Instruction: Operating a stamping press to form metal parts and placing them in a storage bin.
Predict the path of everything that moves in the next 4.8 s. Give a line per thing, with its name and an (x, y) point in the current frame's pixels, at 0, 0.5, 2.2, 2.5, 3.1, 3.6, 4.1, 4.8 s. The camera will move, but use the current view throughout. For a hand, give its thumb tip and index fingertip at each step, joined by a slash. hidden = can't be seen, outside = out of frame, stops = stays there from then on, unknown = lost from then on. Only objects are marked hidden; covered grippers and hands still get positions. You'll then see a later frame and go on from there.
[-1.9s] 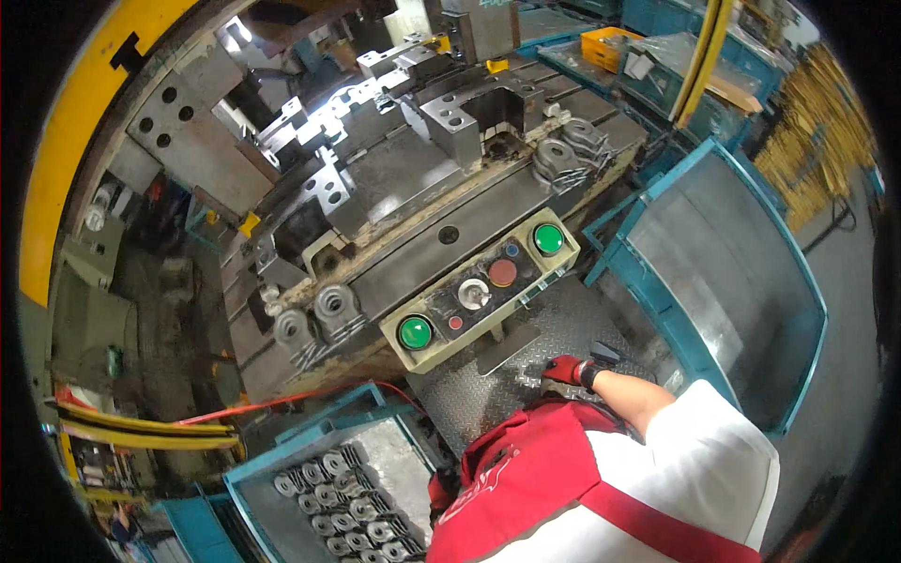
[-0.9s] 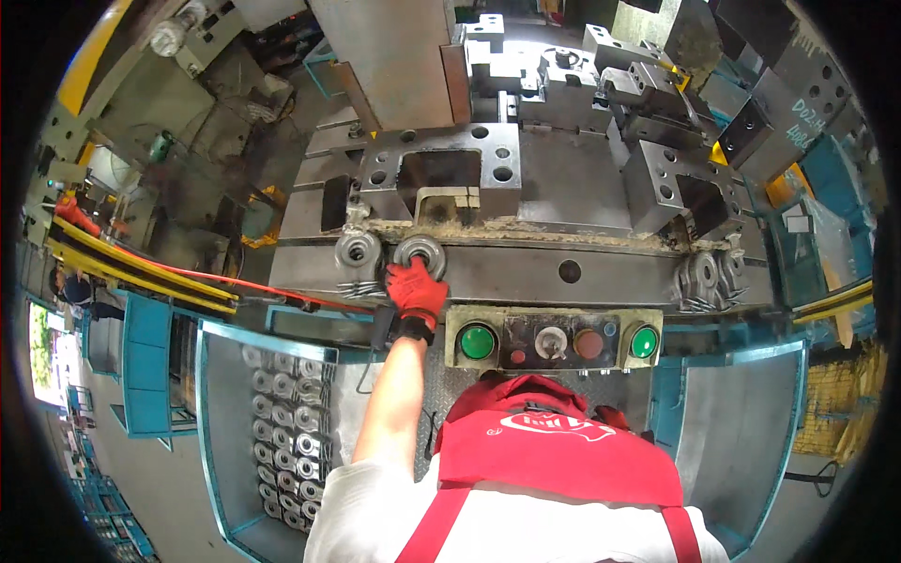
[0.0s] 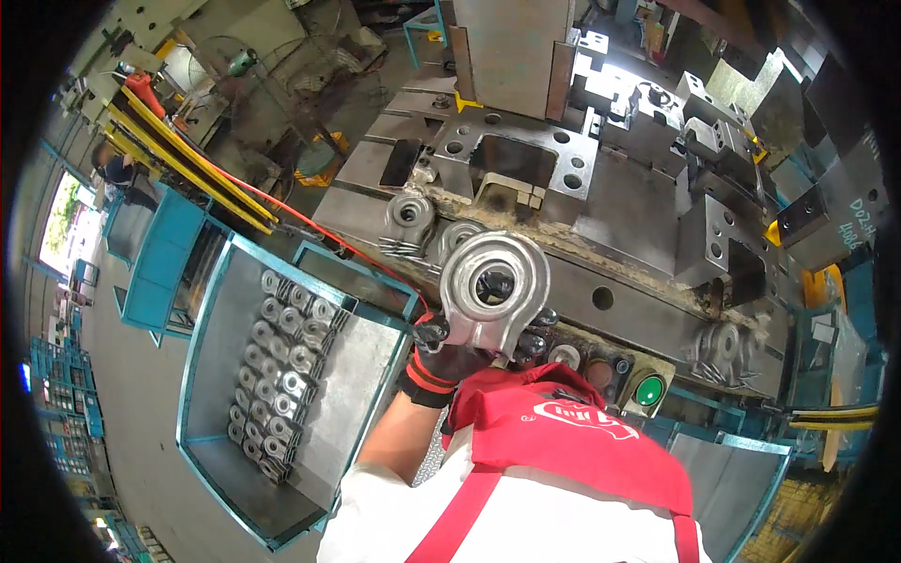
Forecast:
stamped metal ring bracket: (494, 286) (502, 319) (483, 297) (465, 246) (459, 237) stops
left hand: (434, 320)/(489, 278) (514, 366)/(510, 311) (489, 332)/(454, 268) (477, 281)/(445, 224) (464, 257)/(429, 219) (483, 300)/(455, 264) (458, 291)/(441, 265) (390, 316)/(377, 308)

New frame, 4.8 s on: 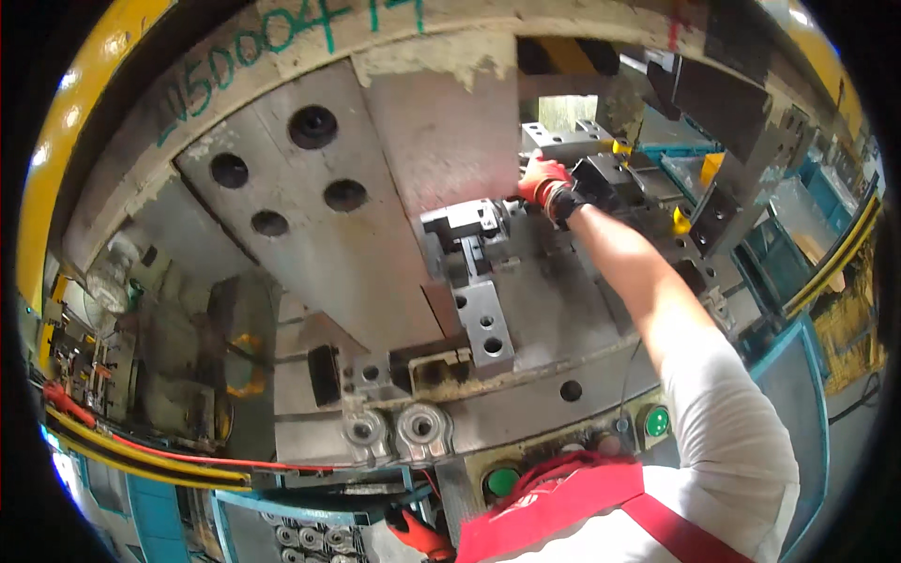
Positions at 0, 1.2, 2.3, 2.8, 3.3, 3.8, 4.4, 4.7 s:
stamped metal ring bracket: hidden (504, 181) (504, 181) (504, 181) (504, 181) (496, 182) (521, 152) (612, 300)
left hand: (403, 511)/(386, 509) (474, 495)/(458, 483) (489, 485)/(454, 477) (498, 480)/(463, 470) (550, 216)/(506, 183) (512, 183)/(464, 156) (543, 172)/(508, 147) (624, 339)/(583, 279)
right hand: (511, 185)/(542, 154) (629, 386)/(638, 355) (641, 427)/(662, 406) (641, 426)/(660, 405) (637, 431)/(658, 410) (656, 429)/(667, 416) (671, 361)/(696, 333) (676, 355)/(695, 319)

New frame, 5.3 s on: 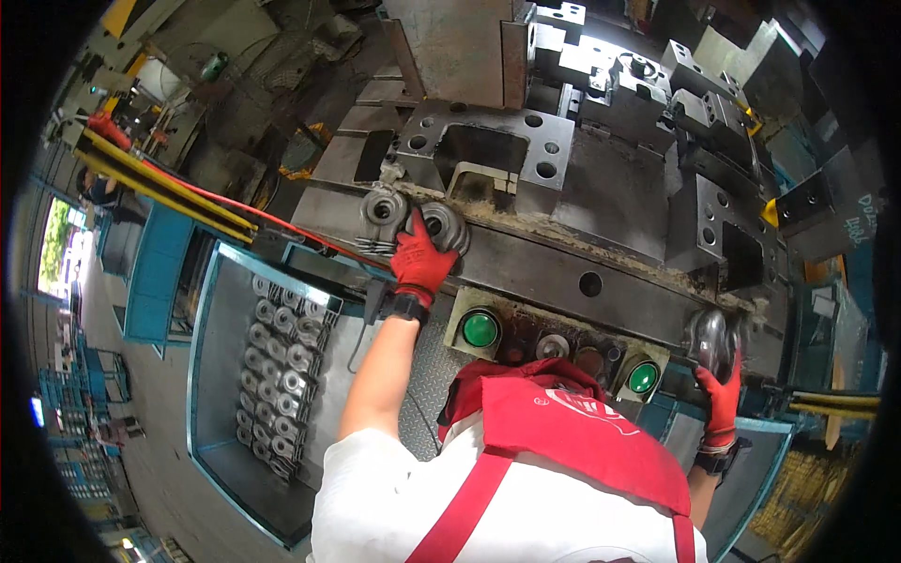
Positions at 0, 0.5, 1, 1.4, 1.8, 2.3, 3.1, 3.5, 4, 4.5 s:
stamped metal ring bracket: (715, 342) (673, 107) (659, 84) (649, 70) (637, 65) (637, 65) (637, 65) (637, 65) (638, 65) (638, 50)
left hand: (455, 256)/(412, 209) (439, 256)/(396, 223) (396, 271)/(359, 251) (385, 278)/(355, 262) (468, 335)/(448, 317) (480, 336)/(445, 317) (468, 334)/(446, 316) (539, 295)/(525, 261) (664, 88)/(619, 40) (645, 77)/(615, 20)
right hand: (702, 373)/(730, 338) (660, 130)/(703, 105) (624, 79)/(650, 79) (613, 82)/(655, 75) (685, 357)/(703, 347) (646, 373)/(666, 368) (634, 374)/(658, 372) (630, 374)/(657, 371) (624, 381)/(649, 375) (638, 384)/(648, 383)

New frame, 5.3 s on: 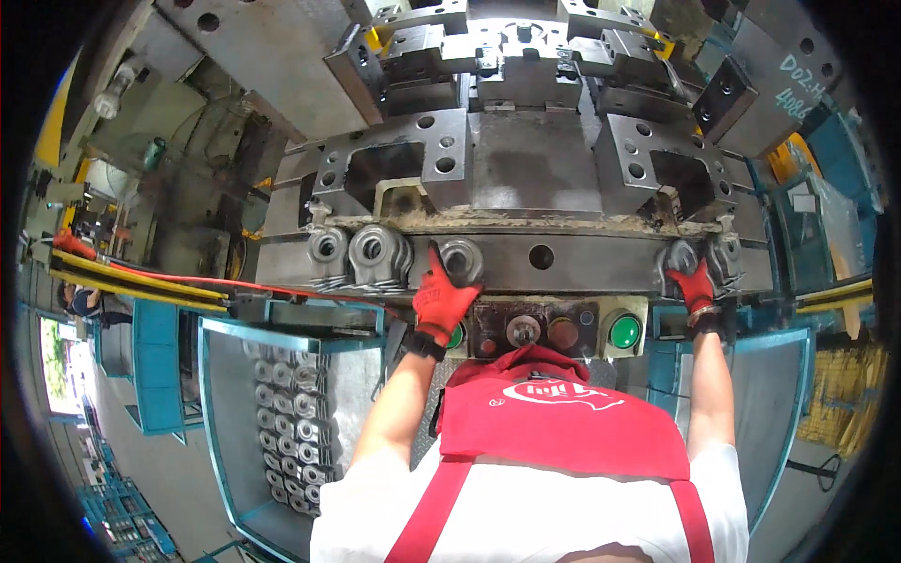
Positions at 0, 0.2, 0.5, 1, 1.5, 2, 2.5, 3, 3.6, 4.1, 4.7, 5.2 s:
stamped metal ring bracket: (683, 259) (684, 262) (664, 270) (536, 35) (522, 35) (522, 34) (522, 34) (522, 34) (522, 34) (522, 34) (524, 36) (517, 29)
left hand: (476, 289)/(427, 247) (467, 279)/(421, 241) (469, 281)/(424, 247) (430, 305)/(398, 282) (405, 305)/(383, 291) (384, 331)/(363, 321) (441, 344)/(410, 332) (445, 341)/(409, 329) (444, 341)/(408, 329) (526, 181)/(504, 132) (551, 47)/(501, 20) (541, 68)/(474, 8)
right hand: (669, 272)/(706, 254) (673, 277)/(706, 260) (657, 300)/(684, 252) (528, 54)/(580, 23) (501, 44)/(521, 44) (582, 244)/(601, 208) (617, 331)/(644, 323) (618, 330)/(645, 322) (619, 328)/(644, 322) (619, 321)/(647, 316) (595, 333)/(645, 322) (668, 295)/(691, 285)

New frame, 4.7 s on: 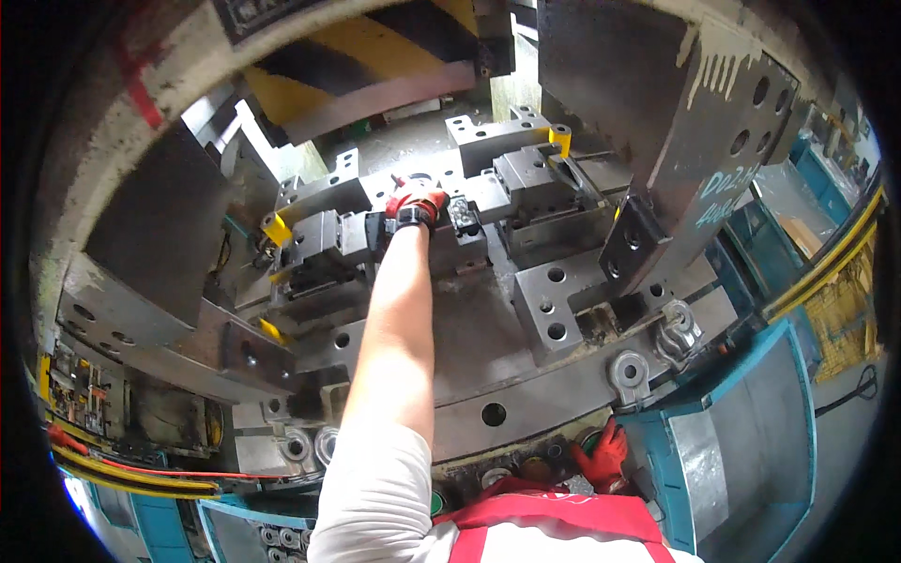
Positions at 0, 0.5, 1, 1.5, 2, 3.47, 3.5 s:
stamped metal ring bracket: (418, 187) (395, 223) (391, 452) (402, 432) stops
stamped metal ring bracket: (629, 373) (629, 373) (628, 357) (605, 397) (429, 204) (411, 185) (411, 185)
left hand: (447, 192)/(393, 173) (432, 259)/(347, 210) (418, 473)/(356, 450) (430, 450)/(377, 430) (396, 487)/(360, 470) (429, 498)/(406, 487) (428, 499)/(405, 488)
right hand: (570, 449)/(617, 420) (631, 392)/(652, 372) (615, 380)/(647, 337) (602, 427)/(618, 371) (422, 236)/(464, 170) (591, 440)/(623, 415) (589, 440)/(623, 414)

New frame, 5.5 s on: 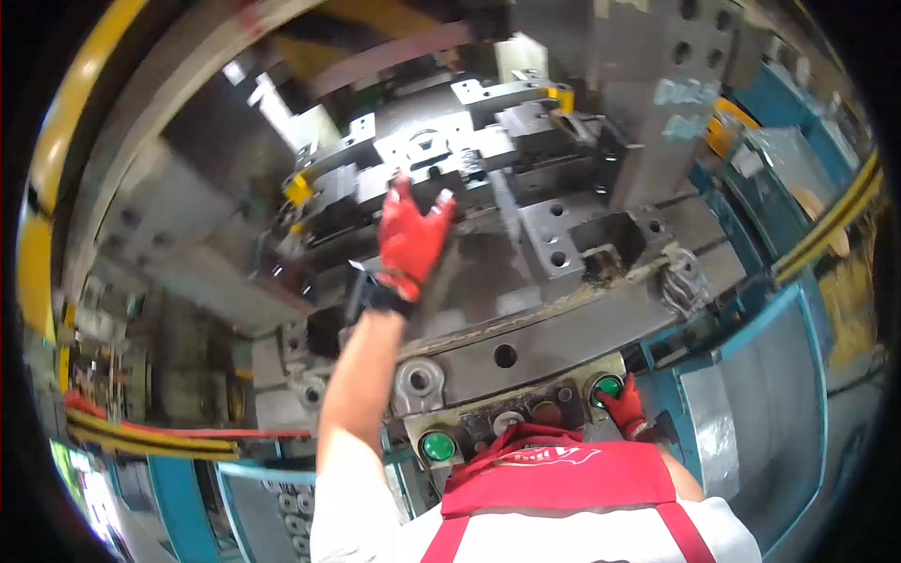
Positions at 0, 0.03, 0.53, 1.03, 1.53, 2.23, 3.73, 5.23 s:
stamped metal ring bracket: (425, 142) (425, 142) (425, 144) (403, 161) (420, 382) stops
stamped metal ring bracket: (683, 274) (683, 274) (683, 274) (679, 269) (656, 294) (602, 313) hidden (431, 140)
left hand: (443, 210)/(409, 187) (438, 185)/(404, 169) (440, 152)/(394, 135) (414, 182)/(368, 150) (444, 407)/(379, 378) (443, 393)/(387, 372) (371, 448)/(339, 446) (447, 450)/(417, 444)
right hand: (596, 397)/(631, 374) (595, 398)/(629, 375) (596, 399)/(618, 383) (684, 273)/(697, 265) (661, 305)/(673, 298) (598, 342)/(616, 295) (412, 161)/(435, 142) (604, 393)/(637, 364)

